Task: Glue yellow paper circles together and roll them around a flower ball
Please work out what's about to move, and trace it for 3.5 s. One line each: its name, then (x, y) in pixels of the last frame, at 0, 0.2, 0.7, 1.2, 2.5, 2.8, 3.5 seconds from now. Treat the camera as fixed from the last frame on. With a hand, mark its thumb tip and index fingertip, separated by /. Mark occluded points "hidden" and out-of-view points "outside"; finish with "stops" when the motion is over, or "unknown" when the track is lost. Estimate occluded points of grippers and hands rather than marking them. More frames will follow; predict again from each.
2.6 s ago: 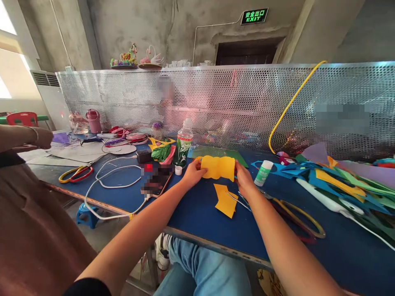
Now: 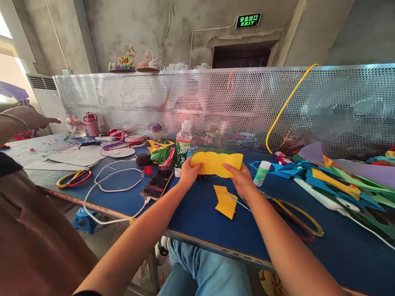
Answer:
yellow scalloped paper cutout: (216, 164) (218, 161) (171, 141) (166, 146) (169, 156) (168, 157) (170, 154)
left hand: (202, 163)/(200, 160) (200, 160)/(199, 157) (163, 120)/(163, 123) (165, 136)/(165, 131) (177, 146)/(169, 148) (171, 157)/(170, 147) (174, 155)/(173, 144)
right hand: (223, 164)/(228, 158) (230, 159)/(232, 157) (231, 158)/(224, 163) (229, 156)/(222, 164) (228, 156)/(221, 164) (222, 156)/(221, 162) (235, 156)/(231, 161)

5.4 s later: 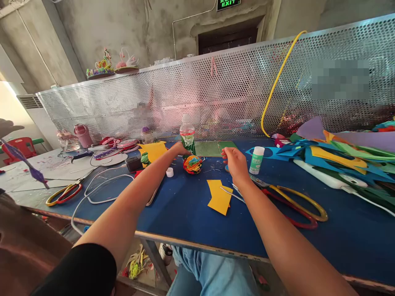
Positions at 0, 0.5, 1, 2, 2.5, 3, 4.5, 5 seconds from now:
left hand: (193, 148)/(190, 149) (188, 142)/(185, 135) (204, 166)/(206, 163) (205, 168)/(207, 169) (201, 165)/(207, 164) (201, 165)/(209, 166) (204, 166)/(205, 167) (210, 167)/(211, 169)
right hand: (225, 148)/(222, 152) (214, 168)/(214, 166) (215, 164)/(214, 163) (209, 160)/(208, 167) (211, 160)/(208, 166) (211, 164)/(211, 167) (208, 164)/(210, 167) (212, 159)/(215, 165)

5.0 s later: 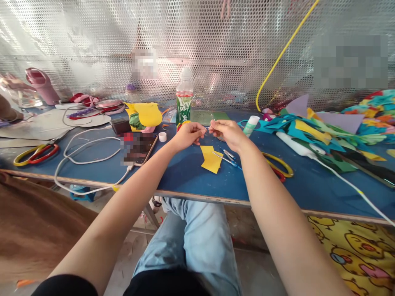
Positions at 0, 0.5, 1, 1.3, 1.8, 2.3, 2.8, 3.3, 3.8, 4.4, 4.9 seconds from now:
thin pale strip: (208, 127) (206, 128) (207, 135) (210, 133) (208, 126) (201, 124) (207, 119) (207, 124) (210, 129) hidden hidden
left hand: (205, 131)/(205, 133) (207, 130)/(207, 135) (206, 140)/(207, 145) (207, 135)/(209, 139) (204, 132)/(207, 137) (201, 124)/(201, 131) (198, 123)/(202, 128) (199, 124)/(200, 133) (210, 147)/(207, 148) (205, 158)/(207, 149) (211, 170)/(210, 154)
right hand: (209, 122)/(210, 129) (205, 125)/(209, 133) (203, 134)/(212, 142) (205, 131)/(210, 138) (212, 118)/(208, 124) (205, 125)/(202, 125) (213, 119)/(211, 118) (211, 123)/(209, 124) (214, 128)/(213, 128) (226, 162)/(233, 159) (241, 152)/(236, 153)

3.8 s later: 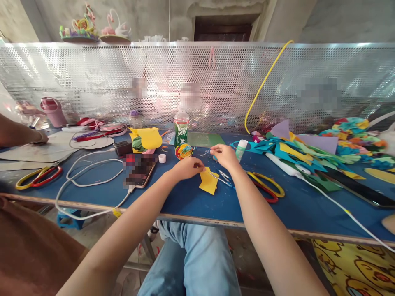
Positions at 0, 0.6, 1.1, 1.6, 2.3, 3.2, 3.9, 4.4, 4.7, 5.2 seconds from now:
blue and white drawing compass: (223, 178) (224, 179) (224, 172) (217, 167) (221, 162) (220, 170) (217, 171) (215, 170) (216, 166) (218, 165)
left hand: (208, 169)/(205, 170) (204, 179)/(205, 170) (210, 192)/(208, 175) (220, 222)/(214, 199) (215, 227)/(214, 197) (214, 225)/(211, 197) stops
right hand: (211, 151)/(210, 151) (223, 184)/(230, 181) (236, 174)/(232, 175) (227, 156)/(224, 159) (232, 156)/(229, 159) (226, 161)/(225, 166) (225, 161)/(222, 165) (224, 162)/(220, 164) (226, 160)/(222, 162) (227, 159)/(225, 162)

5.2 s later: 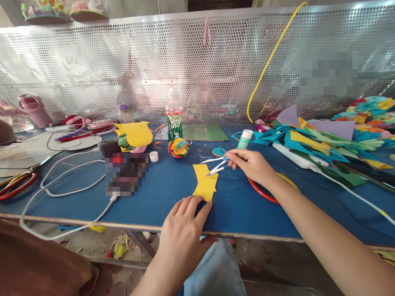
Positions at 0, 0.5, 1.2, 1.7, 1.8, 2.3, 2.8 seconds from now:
blue and white drawing compass: (217, 164) (220, 163) (219, 169) (219, 167) (221, 165) (222, 173) (224, 167)

